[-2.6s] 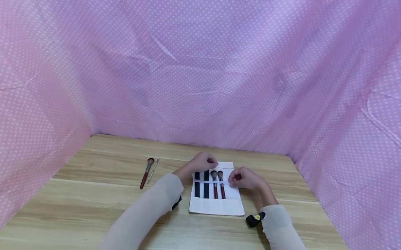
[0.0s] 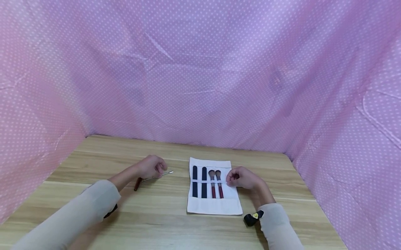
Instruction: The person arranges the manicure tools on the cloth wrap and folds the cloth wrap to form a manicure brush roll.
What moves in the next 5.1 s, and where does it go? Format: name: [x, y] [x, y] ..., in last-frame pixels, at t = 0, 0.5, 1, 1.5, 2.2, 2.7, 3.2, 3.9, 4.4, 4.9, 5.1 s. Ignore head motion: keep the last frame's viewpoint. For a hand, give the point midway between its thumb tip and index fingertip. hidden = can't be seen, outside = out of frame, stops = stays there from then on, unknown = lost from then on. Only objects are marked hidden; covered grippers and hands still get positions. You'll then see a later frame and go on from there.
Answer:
thin metal cuticle pusher: [160, 175] [166, 173] [186, 166] [208, 160] [222, 164] [223, 167] [224, 170] [224, 177] [225, 183] stops
left hand: [160, 176] [168, 171] [187, 162] [206, 153] [220, 156] [221, 158] [223, 162] [222, 167] [223, 171] [224, 176] [224, 176]

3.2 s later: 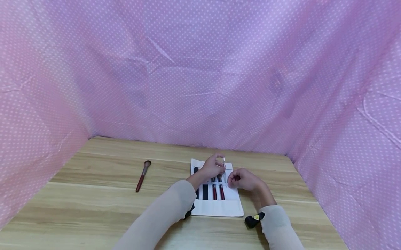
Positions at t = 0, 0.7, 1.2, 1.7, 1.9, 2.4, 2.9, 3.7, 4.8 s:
thin metal cuticle pusher: [225, 172] [225, 178] [226, 184] [227, 187] stops
left hand: [224, 163] [223, 169] [224, 172] [225, 177] [225, 177] [224, 168] [214, 162] [180, 157] [144, 170]
right hand: [228, 187] [229, 187] [229, 187] [229, 187] [229, 187] [231, 181] [237, 182] [234, 188] [235, 188]

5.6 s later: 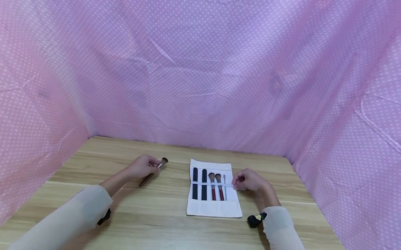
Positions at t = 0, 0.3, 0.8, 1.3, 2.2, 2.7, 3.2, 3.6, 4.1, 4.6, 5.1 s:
red-handled brush: [154, 172] [165, 170] [193, 168] [212, 163] [229, 167] [229, 171] [230, 177] [231, 184] [231, 187] stops
left hand: [158, 170] [168, 166] [195, 164] [215, 159] [228, 158] [229, 162] [228, 167] [230, 172] [230, 178] [229, 176] [217, 172]

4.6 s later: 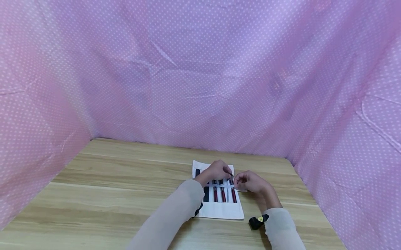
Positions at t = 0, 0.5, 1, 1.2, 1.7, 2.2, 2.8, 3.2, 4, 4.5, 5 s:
thin metal cuticle pusher: [227, 190] [227, 190] [227, 190] hidden hidden hidden [211, 181] [206, 182] stops
red-handled brush: [233, 189] [233, 190] [233, 190] [230, 177] [225, 179] [220, 179] [214, 176] [205, 177] stops
white cloth wrap: [216, 191] [216, 191] [215, 191] [215, 191] [211, 190] [207, 193] [206, 194] [204, 196] [204, 196] [204, 194] [205, 190]
left hand: [230, 177] [218, 173] [205, 178] [203, 181] [196, 185] [190, 194] [188, 199] [187, 212] [181, 212] [180, 209] [182, 201]
right hand: [237, 189] [235, 184] [227, 184] [218, 192] [216, 200] [221, 196] [213, 209] [219, 207] [217, 217] [221, 213] [221, 200]

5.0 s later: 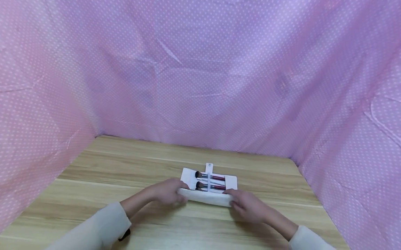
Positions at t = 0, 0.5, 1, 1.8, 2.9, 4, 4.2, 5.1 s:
white cloth wrap: [209, 190] [208, 187] [209, 187] [210, 187] [210, 179] stops
left hand: [186, 200] [182, 187] [184, 185] [191, 200] [195, 179] [199, 173] stops
right hand: [225, 200] [230, 192] [231, 189] [224, 200] [224, 180] [223, 177] [219, 175] [217, 173]

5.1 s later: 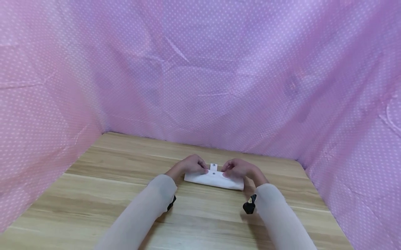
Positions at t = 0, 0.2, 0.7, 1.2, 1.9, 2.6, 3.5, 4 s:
right hand: [222, 174] [218, 170] [213, 168] [213, 168] [214, 174] [213, 176] stops

